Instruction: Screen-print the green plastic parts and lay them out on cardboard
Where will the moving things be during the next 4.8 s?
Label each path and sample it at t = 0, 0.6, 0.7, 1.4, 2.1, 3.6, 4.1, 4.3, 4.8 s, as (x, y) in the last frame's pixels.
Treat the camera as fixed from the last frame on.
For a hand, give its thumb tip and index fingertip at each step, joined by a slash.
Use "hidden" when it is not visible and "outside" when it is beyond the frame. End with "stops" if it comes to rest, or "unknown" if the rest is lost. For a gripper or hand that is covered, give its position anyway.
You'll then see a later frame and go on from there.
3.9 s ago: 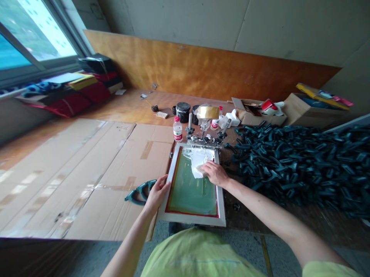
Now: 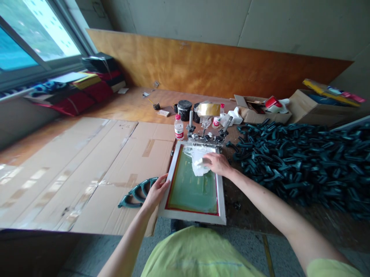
hinged screen-printing frame with green mesh: (194, 183) (208, 130) (207, 131) (210, 137) (210, 137) (210, 137) (210, 137) (210, 137) (218, 143)
small ink squeegee: (202, 162) hidden hidden hidden hidden (207, 133) stops
green plastic handle part: (152, 182) (152, 182) (152, 182) (152, 182) (152, 182) (141, 135) (143, 125) stops
green plastic handle part: (144, 189) (144, 189) (144, 189) (144, 189) (144, 189) (137, 134) (138, 124) stops
green plastic handle part: (136, 195) (136, 195) (136, 195) (136, 195) (136, 195) (131, 133) (133, 123) stops
green plastic handle part: (128, 203) (128, 203) (128, 203) (128, 203) (128, 203) (124, 132) (127, 124) stops
green plastic handle part: hidden (204, 168) (204, 167) (120, 212) (122, 211) (119, 135) (123, 127) stops
left hand: (171, 180)/(170, 176) (157, 127)/(171, 133) (158, 128)/(169, 131) (127, 209)/(133, 210) (125, 207)/(130, 213) (139, 139)/(134, 138) (142, 129)/(137, 125) (143, 133)/(136, 129) (161, 135)/(164, 142)
right hand: (205, 165)/(202, 160) (214, 165)/(214, 161) (211, 169)/(211, 163) (249, 159)/(242, 157) (242, 157)/(240, 157) unknown

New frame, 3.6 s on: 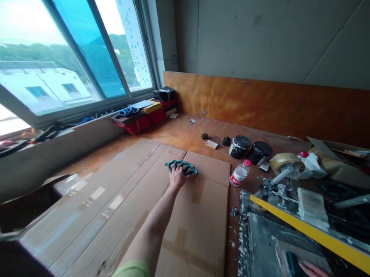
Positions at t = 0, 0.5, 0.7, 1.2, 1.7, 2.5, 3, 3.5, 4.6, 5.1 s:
hinged screen-printing frame with green mesh: (318, 231) (318, 231) (318, 231) (348, 241) outside outside outside (284, 219) (248, 181) (278, 192)
small ink squeegee: (312, 205) (312, 205) (312, 205) (312, 205) (312, 205) outside outside hidden hidden hidden
green plastic handle part: (193, 171) (192, 156) stops
green plastic handle part: (187, 168) (188, 154) stops
green plastic handle part: (182, 165) (183, 152) (183, 156) stops
green plastic handle part: (177, 164) (178, 152) stops
green plastic handle part: (171, 165) (173, 155) stops
green plastic handle part: hidden hidden hidden (295, 271) hidden hidden hidden (307, 274) (200, 258) hidden
left hand: (190, 175)/(184, 171) (191, 161)/(186, 155) (194, 167)/(187, 160) (261, 211)/(257, 217) (286, 265)/(269, 246) outside/(238, 244) outside/(241, 246) (298, 234)/(284, 228) outside (290, 230)/(276, 223)

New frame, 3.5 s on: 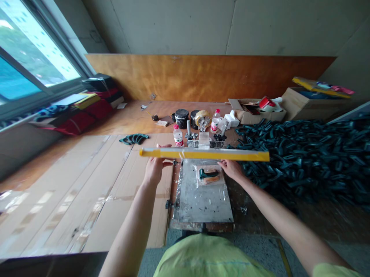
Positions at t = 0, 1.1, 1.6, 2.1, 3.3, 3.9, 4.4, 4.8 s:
hinged screen-printing frame with green mesh: (204, 155) (183, 140) (197, 140) (198, 190) (199, 192) (201, 139) (190, 140) (190, 140)
small ink squeegee: (204, 139) (204, 139) (204, 139) (204, 139) (204, 159) hidden hidden hidden
green plastic handle part: (207, 174) (153, 195) (160, 200) stops
green plastic handle part: hidden hidden (205, 174) hidden hidden (207, 174) (153, 199) (148, 206)
left hand: (160, 145)/(169, 149) (156, 202)/(151, 209) (158, 145)/(163, 148) (167, 175)/(171, 174) (175, 185)/(171, 180) (161, 143)/(169, 146) (157, 201)/(164, 208) (153, 200)/(148, 211)
right hand: (219, 163)/(221, 161) (257, 169)/(250, 169) (205, 178)/(206, 176) (223, 156)/(219, 151) (206, 164)/(200, 157) (214, 175)/(213, 167) (235, 169)/(235, 167) (241, 167)/(243, 162)

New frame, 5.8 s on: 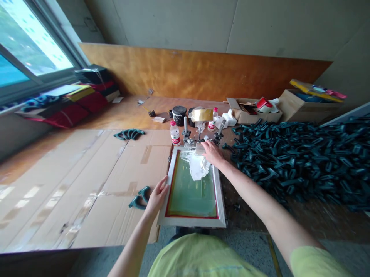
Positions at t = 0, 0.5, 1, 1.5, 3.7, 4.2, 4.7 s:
hinged screen-printing frame with green mesh: (194, 187) (193, 187) (193, 187) (198, 150) (194, 182) (193, 187) (193, 186)
small ink squeegee: (201, 149) (204, 171) (202, 162) (201, 140) (201, 140) (199, 155) (200, 167)
left hand: (169, 185)/(167, 178) (169, 185)/(167, 179) (170, 184)/(167, 178) (152, 142)/(165, 146) (156, 170)/(164, 171) (169, 187)/(167, 181) (168, 187)/(168, 182)
right hand: (205, 153)/(202, 146) (209, 170)/(206, 173) (203, 166)/(198, 162) (215, 160)/(216, 154) (221, 161)/(222, 172) (201, 160)/(200, 158) (206, 169)/(203, 171)

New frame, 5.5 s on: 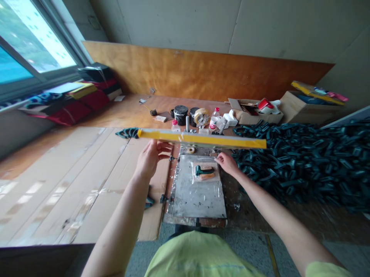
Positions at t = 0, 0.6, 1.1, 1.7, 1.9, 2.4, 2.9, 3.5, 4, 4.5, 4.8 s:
hinged screen-printing frame with green mesh: (201, 141) (205, 134) (205, 134) (205, 134) (203, 134) (194, 186) (193, 185) (194, 185) (201, 146) (202, 133) (202, 133)
small ink squeegee: (203, 132) hidden hidden hidden hidden (202, 147) (201, 171) (200, 157) (204, 134) hidden hidden
green plastic handle part: (203, 171) (172, 191) (120, 222) (123, 217) stops
green plastic handle part: hidden hidden hidden (200, 170) (200, 170) hidden hidden hidden (204, 171) (186, 187) (149, 205)
left hand: (157, 136)/(167, 140) (173, 191)/(177, 195) (124, 220)/(132, 223) (150, 158)/(153, 159) (152, 133)/(163, 138) (167, 184)/(163, 177) (168, 187)/(166, 181) (169, 186)/(166, 180) (158, 141)/(166, 144) (187, 186)/(191, 191) (148, 204)/(154, 207)
right hand: (216, 160)/(217, 158) (196, 188)/(194, 186) (244, 165)/(242, 165) (205, 173)/(199, 172) (203, 175)/(199, 172) (212, 151)/(212, 142) (208, 171)/(205, 173) (203, 162)/(198, 157) (219, 159)/(219, 157) (197, 188)/(195, 187) (228, 178)/(224, 176)

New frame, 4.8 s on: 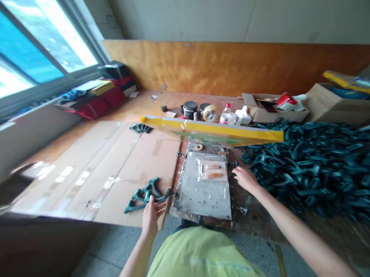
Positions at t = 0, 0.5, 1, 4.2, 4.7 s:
green plastic handle part: (155, 185) (155, 185) (155, 185) (143, 135) (145, 137)
green plastic handle part: (148, 190) (148, 190) (148, 190) (137, 134) (140, 136)
green plastic handle part: (140, 196) (140, 196) (140, 196) (130, 132) (135, 136)
green plastic handle part: (134, 205) (134, 205) (134, 205) (124, 132) (130, 137)
green plastic handle part: (156, 198) (128, 217) (130, 215) (119, 134) (125, 137)
green plastic handle part: hidden hidden (253, 174) hidden (207, 169)
left hand: (154, 197)/(160, 200) (129, 215)/(140, 218) (129, 212)/(136, 219) (144, 142)/(138, 139) (152, 167)/(149, 165)

